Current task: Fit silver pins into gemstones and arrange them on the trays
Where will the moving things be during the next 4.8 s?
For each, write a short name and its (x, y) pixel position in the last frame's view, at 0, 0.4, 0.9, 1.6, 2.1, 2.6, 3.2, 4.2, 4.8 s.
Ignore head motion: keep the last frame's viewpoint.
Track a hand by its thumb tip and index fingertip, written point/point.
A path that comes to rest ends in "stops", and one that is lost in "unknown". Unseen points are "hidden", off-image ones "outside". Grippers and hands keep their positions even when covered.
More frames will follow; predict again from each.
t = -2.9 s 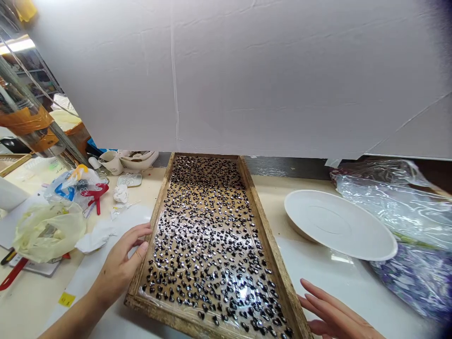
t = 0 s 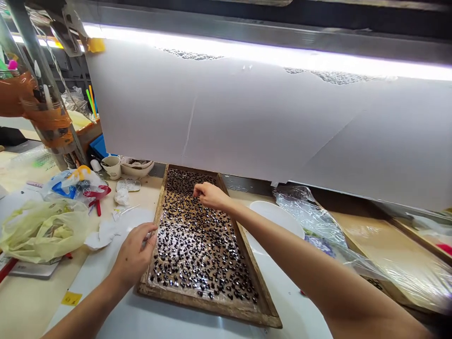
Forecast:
right hand: (203, 196)/(196, 198) (196, 198)/(190, 200) (196, 198)/(191, 201) (195, 198)/(191, 201) (194, 198)/(190, 200) (194, 200)/(194, 203) stops

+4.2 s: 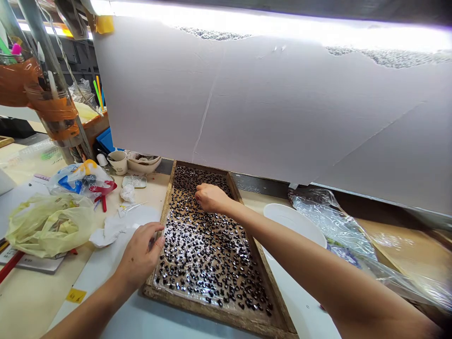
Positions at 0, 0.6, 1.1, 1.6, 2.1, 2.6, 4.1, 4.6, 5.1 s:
left hand: (161, 236)/(165, 228) (161, 236)/(165, 228) (161, 236)/(165, 229) (162, 236)/(165, 228) (161, 236)/(165, 229) (162, 237)/(165, 228) outside outside outside
right hand: (201, 201)/(201, 203) (202, 201)/(202, 202) (202, 200)/(202, 202) (202, 200)/(202, 202) (201, 200)/(201, 202) (203, 198)/(203, 201) outside outside outside

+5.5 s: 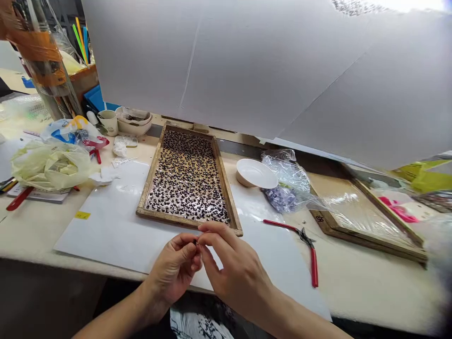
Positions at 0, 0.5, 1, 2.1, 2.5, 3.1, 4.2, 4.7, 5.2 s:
left hand: (196, 246)/(196, 239) (199, 247)/(200, 241) (199, 245)/(201, 240) (194, 242)/(197, 240) (194, 243)/(196, 243) (194, 243)/(199, 241) (132, 242)/(136, 237) stops
right hand: (208, 245)/(198, 248) (206, 245)/(197, 247) (208, 246)/(196, 246) (209, 245)/(196, 237) (204, 244)/(192, 242) (204, 243)/(190, 241) (154, 189)/(151, 193) stops

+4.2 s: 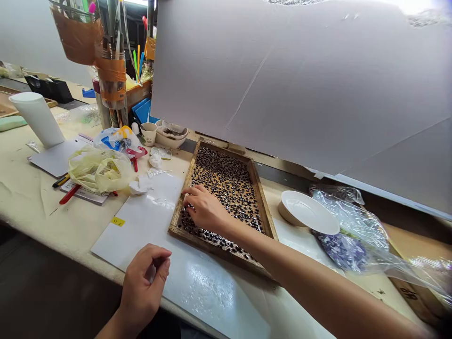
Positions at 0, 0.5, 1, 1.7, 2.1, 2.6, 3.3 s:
left hand: (166, 263)/(171, 258) (165, 264)/(170, 258) (166, 266)/(171, 259) (165, 267)/(172, 261) (165, 267)/(172, 262) (164, 270)/(172, 266) (165, 259)/(171, 246)
right hand: (189, 206)/(185, 209) (190, 202)/(186, 207) (188, 204)/(183, 208) (187, 206)/(184, 210) (186, 205)/(183, 211) (187, 206)/(183, 211) (236, 239)/(221, 224)

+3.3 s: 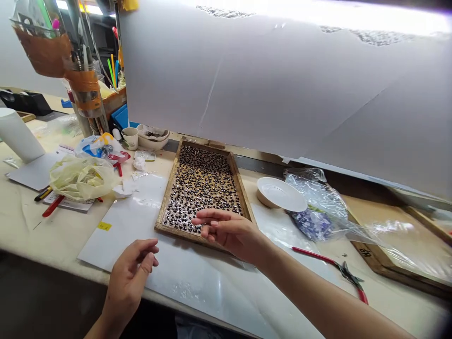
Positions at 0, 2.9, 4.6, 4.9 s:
crumpled white tissue: (126, 188) hidden hidden (252, 280)

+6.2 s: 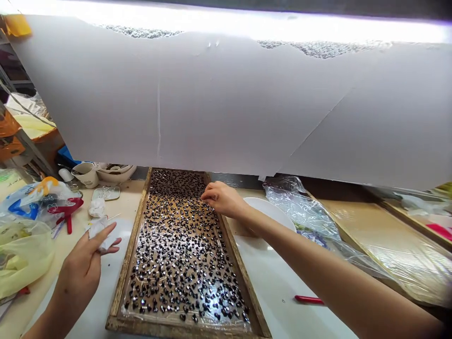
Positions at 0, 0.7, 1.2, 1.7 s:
left hand: (101, 247)/(112, 224) (115, 242)/(118, 226) stops

